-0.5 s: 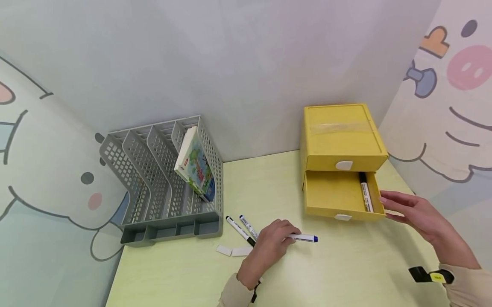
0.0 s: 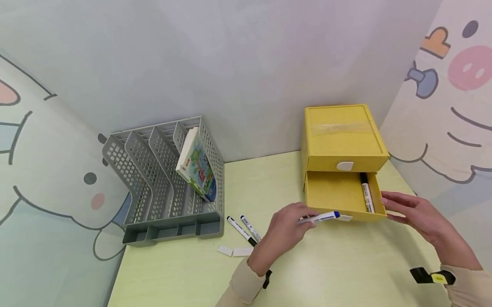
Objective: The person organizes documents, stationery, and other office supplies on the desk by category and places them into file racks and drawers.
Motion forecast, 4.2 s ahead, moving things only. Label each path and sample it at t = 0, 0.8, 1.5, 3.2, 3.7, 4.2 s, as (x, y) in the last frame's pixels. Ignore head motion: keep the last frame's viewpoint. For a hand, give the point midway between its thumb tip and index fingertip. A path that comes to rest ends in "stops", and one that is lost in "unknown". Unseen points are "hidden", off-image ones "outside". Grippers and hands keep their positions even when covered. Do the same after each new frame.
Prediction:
white marker with blue cap: (315, 219) (340, 200) (349, 197) hidden (361, 192) (361, 192)
left hand: (321, 224) (351, 199) (357, 192) unknown

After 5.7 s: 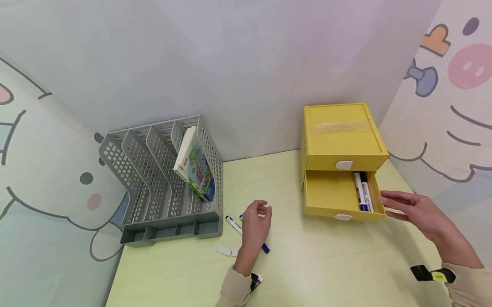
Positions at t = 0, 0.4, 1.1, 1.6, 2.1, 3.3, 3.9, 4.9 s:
white marker with blue cap: (255, 235) (255, 235) (257, 232) (257, 230) (262, 222) (309, 199) (338, 199) (347, 192)
left hand: (270, 208) (254, 223) (258, 230) (257, 227) (261, 219) (313, 193) (343, 194) (350, 189)

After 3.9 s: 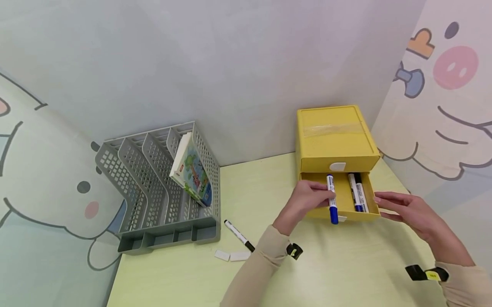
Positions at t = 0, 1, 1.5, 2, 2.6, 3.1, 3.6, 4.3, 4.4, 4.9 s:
white marker with blue cap: (332, 200) (341, 192) (347, 192) stops
left hand: (337, 195) (344, 189) (351, 193) (352, 194) (347, 188) (333, 187) (304, 191) (261, 209) (256, 211) (238, 227)

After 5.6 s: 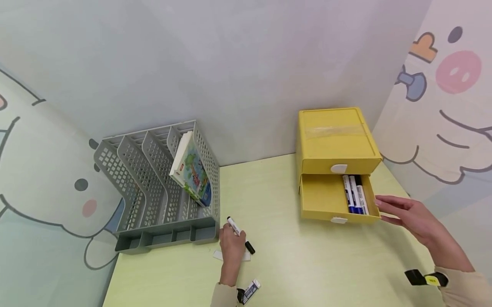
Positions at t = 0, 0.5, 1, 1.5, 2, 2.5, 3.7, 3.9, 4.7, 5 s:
white marker with black cap: (241, 235) (247, 229) (259, 217) (281, 204) (315, 201) (332, 201) (343, 193) stops
left hand: (237, 231) (243, 225) (256, 211) (280, 197) (316, 193) (336, 196) (347, 194) unknown

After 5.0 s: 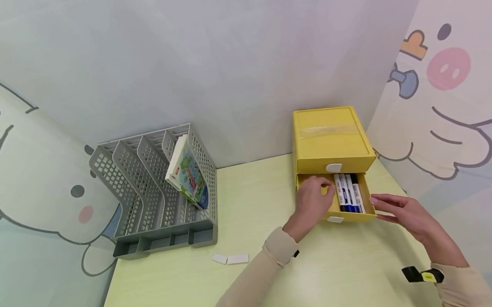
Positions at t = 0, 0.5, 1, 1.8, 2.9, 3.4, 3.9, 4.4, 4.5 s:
yellow drawer with white handle: (335, 199) (335, 199) (335, 199) (335, 199) (335, 199) (334, 198) (333, 193) (331, 186) (331, 185)
left hand: (337, 188) (326, 167) (329, 157) stops
right hand: (373, 203) (375, 203) (374, 203) (390, 205) (348, 228) (344, 225) (342, 216) (340, 202) (339, 198)

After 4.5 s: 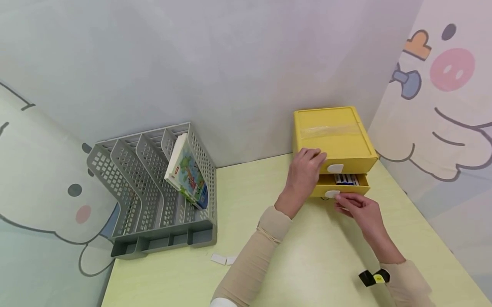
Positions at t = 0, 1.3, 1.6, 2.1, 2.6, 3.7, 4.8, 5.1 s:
yellow drawer with ring pull: hidden (326, 191) (326, 191) (325, 195) (328, 202) (330, 207) stops
right hand: (340, 199) (335, 197) (333, 196) (334, 203) (336, 219) (353, 232) (367, 212) (367, 213)

